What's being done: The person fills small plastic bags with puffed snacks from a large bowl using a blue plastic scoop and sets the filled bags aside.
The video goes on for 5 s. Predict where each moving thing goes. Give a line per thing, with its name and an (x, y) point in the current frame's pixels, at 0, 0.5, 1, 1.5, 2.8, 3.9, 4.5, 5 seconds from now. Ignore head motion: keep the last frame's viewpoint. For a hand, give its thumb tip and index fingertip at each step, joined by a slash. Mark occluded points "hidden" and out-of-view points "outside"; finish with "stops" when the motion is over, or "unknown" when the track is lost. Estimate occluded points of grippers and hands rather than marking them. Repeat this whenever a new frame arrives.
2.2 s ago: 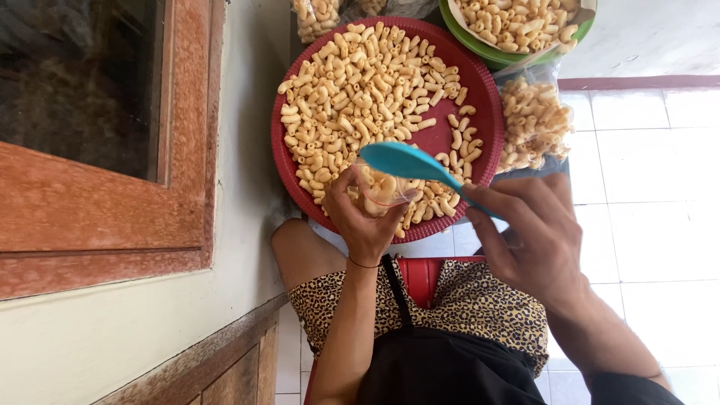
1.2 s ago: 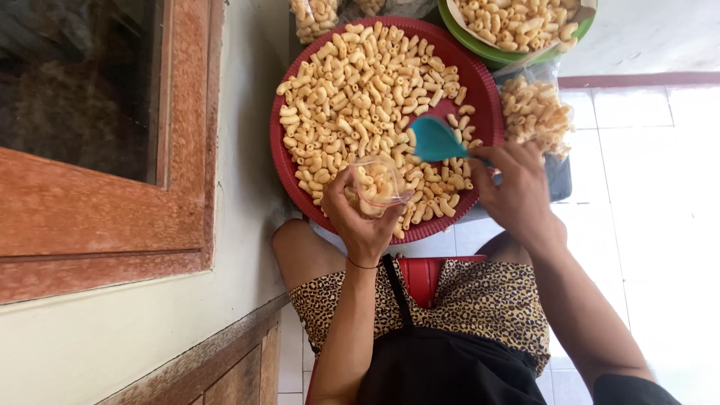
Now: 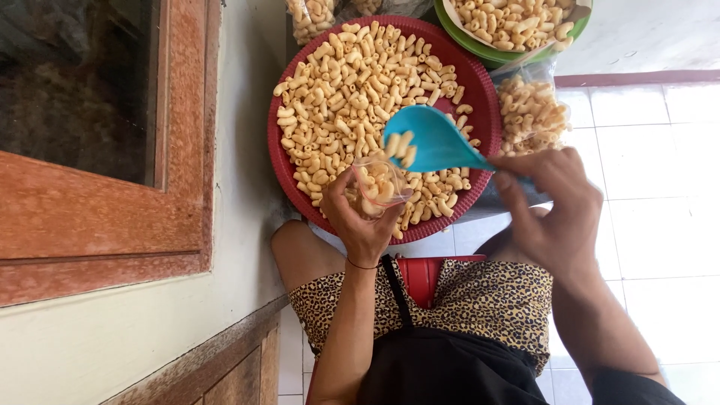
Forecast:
blue plastic scoop: (432, 142) (405, 168) (452, 122) (428, 135) (401, 140) (402, 149) (405, 149) (394, 151)
small clear plastic snack bag: (379, 186) (379, 193) (377, 186) (376, 186) (377, 187) (422, 168) (420, 164) (409, 168)
left hand: (408, 201)/(352, 171) (408, 202)/(351, 170) (403, 203)/(349, 172) (408, 196)/(347, 169) (408, 193)/(348, 166) (388, 142)/(397, 122) (374, 148)/(378, 139) (366, 164)/(379, 142)
right hand: (497, 174)/(492, 165) (459, 207)/(461, 194) (500, 159)/(500, 148) (468, 154)/(466, 149) (448, 199)/(455, 169) (451, 141)/(446, 135) (453, 153)/(449, 135) (479, 138)/(455, 137)

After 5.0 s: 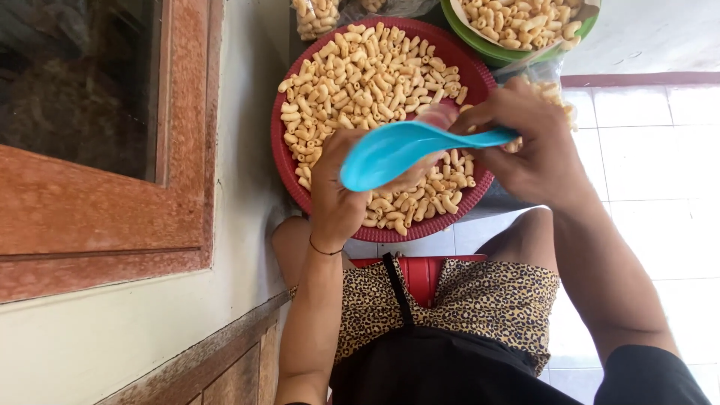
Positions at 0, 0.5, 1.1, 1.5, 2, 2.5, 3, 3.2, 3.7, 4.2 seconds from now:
blue plastic scoop: (399, 150) (461, 97) (444, 49) (419, 39) (528, 65) outside (709, 117) (681, 105) (660, 100) (648, 86)
small clear plastic snack bag: (414, 166) (402, 142) (406, 113) (371, 71) (458, 119) (550, 128) hidden hidden hidden hidden
left hand: (371, 162)/(384, 140) (368, 152)/(364, 130) (406, 133)/(384, 96) (395, 91)/(365, 68) (405, 158)/(401, 138) (324, 227)/(326, 215) (316, 194)/(317, 188) (346, 85)/(339, 83) (377, 16)/(373, 8) (374, 23)/(375, 7)
right hand: (486, 137)/(461, 136) (463, 129)/(480, 136) (456, 100)/(465, 76) (423, 124)/(441, 89) (492, 140)/(495, 134) (660, 152)/(663, 155) (653, 141)/(652, 147) (619, 137)/(619, 141) (612, 137)/(609, 137) (608, 127)/(601, 133)

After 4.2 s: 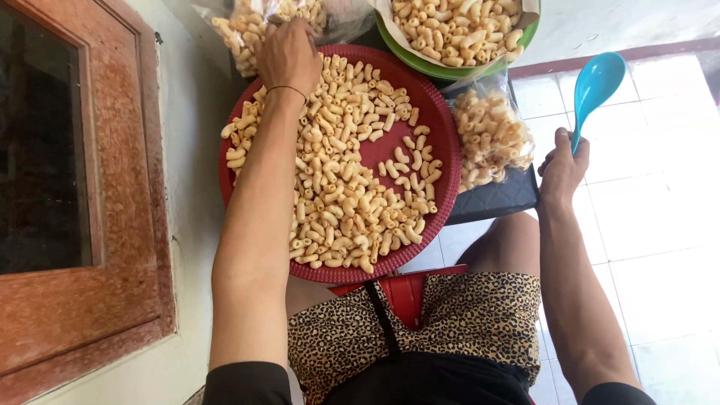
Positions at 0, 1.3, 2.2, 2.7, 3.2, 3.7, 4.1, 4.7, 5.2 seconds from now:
blue plastic scoop: (596, 87) (373, 99) (355, 129) (362, 124) (368, 119) (366, 120) (344, 221) (340, 260) (396, 119)
small clear plastic snack bag: hidden (370, 167) (375, 231) (366, 238) (368, 257) (358, 243) (343, 285) (365, 274) (271, 275)
left hand: (313, 52)/(311, 36) (384, 180)/(360, 161) (423, 286)/(334, 195) (391, 251)/(343, 203) (370, 272)/(380, 219) (364, 272)/(375, 224) (368, 271)/(377, 211) (362, 284)/(348, 228) (285, 274)/(242, 231)
right hand: (563, 131)/(558, 137) (375, 195)/(388, 166) (389, 213)/(389, 212) (377, 220)/(387, 205) (374, 230)/(385, 205) (385, 219)/(383, 213) (377, 276)/(368, 257) (381, 264)/(381, 260) (434, 152)/(435, 135)

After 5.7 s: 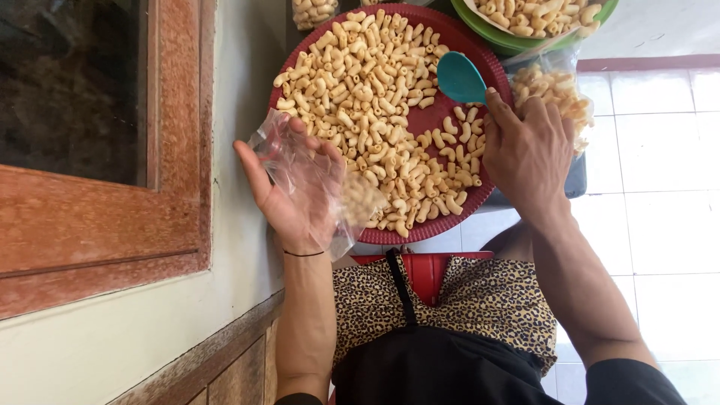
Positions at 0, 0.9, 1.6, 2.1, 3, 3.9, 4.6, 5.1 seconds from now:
blue plastic scoop: (462, 80) (421, 112) (456, 95) (418, 117) (409, 120) (428, 30) (416, 41) (405, 44)
small clear plastic snack bag: (315, 183) (349, 181) (380, 147) (394, 140) (386, 145) (408, 130) (400, 141) (391, 145)
left hand: (239, 148)/(287, 120) (391, 180)/(337, 141) (420, 154)/(369, 116) (439, 151)/(358, 99) (434, 146)/(343, 96) (359, 126)/(365, 110) (351, 129)/(355, 126) (342, 126)/(350, 120)
right hand: (492, 114)/(489, 94) (453, 134)/(447, 124) (541, 109)/(522, 96) (480, 165)/(476, 145) (471, 174)/(474, 150) (466, 104)/(474, 97) (456, 116)/(464, 109) (444, 121)/(449, 112)

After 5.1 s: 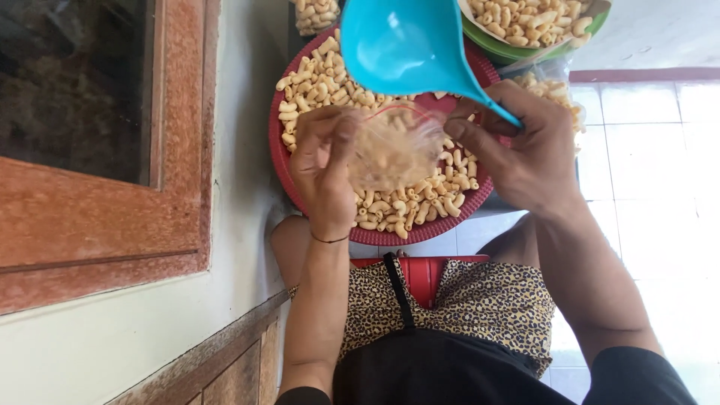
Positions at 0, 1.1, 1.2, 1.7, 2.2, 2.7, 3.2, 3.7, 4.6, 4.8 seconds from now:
blue plastic scoop: (412, 49) (449, 103) (430, 116) (424, 120) (412, 132) (449, 107) (433, 125) (430, 127) (410, 128) (398, 133)
small clear plastic snack bag: (396, 146) (367, 161) (362, 161) (386, 163) (381, 165) (373, 163) (365, 161) (366, 161) (380, 161) (376, 164)
left hand: (350, 127)/(357, 121) (381, 174)/(346, 122) (378, 171)/(342, 122) (403, 174)/(377, 128) (410, 171)/(363, 123) (399, 168)/(349, 128) (393, 166)/(337, 127) (392, 164)/(341, 129) (402, 169)/(357, 124) (398, 170)/(351, 127)
right hand: (447, 124)/(452, 116) (481, 136)/(480, 122) (461, 145)/(462, 137) (465, 141)/(460, 137) (474, 178)/(471, 155) (499, 152)/(502, 131) (464, 154)/(465, 145) (472, 147)/(466, 142) (471, 172)/(467, 154) (458, 183)/(459, 155)

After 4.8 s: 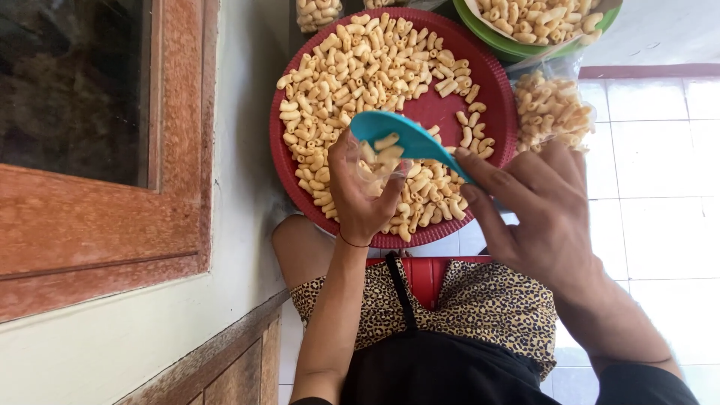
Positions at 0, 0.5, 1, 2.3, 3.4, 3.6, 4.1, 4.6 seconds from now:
blue plastic scoop: (401, 136) (394, 148) (474, 130) (437, 136) (454, 114) (478, 96) (475, 110) (438, 112)
small clear plastic snack bag: (378, 168) (375, 172) (368, 162) (376, 165) (335, 161) (334, 152) (312, 161) (328, 163)
left hand: (400, 174)/(352, 130) (401, 180)/(349, 131) (391, 173)/(347, 133) (403, 171)/(355, 131) (366, 155)/(331, 121) (367, 156)/(309, 112) (331, 152)/(309, 119) (366, 168)/(339, 119)
right hand: (463, 188)/(464, 159) (456, 200)/(457, 173) (504, 155)/(512, 145) (505, 179)/(499, 165) (518, 186)/(519, 157) (540, 168)/(541, 137) (504, 140)/(508, 127) (484, 135)/(479, 123)

